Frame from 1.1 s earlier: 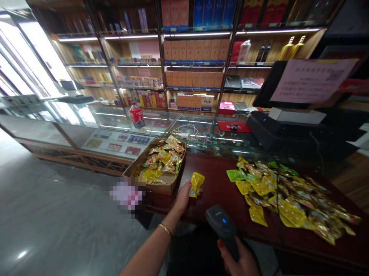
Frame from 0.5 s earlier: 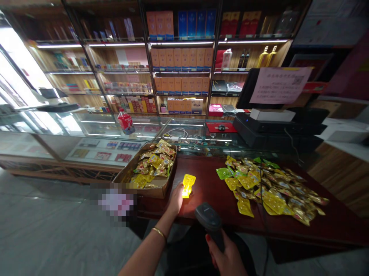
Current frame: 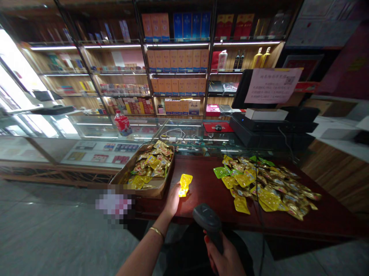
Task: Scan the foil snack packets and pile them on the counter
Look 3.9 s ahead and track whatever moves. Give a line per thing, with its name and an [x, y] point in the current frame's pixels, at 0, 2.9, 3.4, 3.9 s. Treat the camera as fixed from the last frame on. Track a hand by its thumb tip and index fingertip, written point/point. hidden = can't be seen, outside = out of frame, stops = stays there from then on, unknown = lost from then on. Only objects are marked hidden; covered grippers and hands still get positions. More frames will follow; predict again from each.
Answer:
black handheld barcode scanner: [208, 222] hidden [217, 229] [212, 233]
gold-brown foil snack packet: hidden hidden [184, 198] [184, 206]
left hand: [182, 184]/[185, 181] [161, 169]/[161, 163] [178, 206]/[185, 193] [174, 209]/[185, 201]

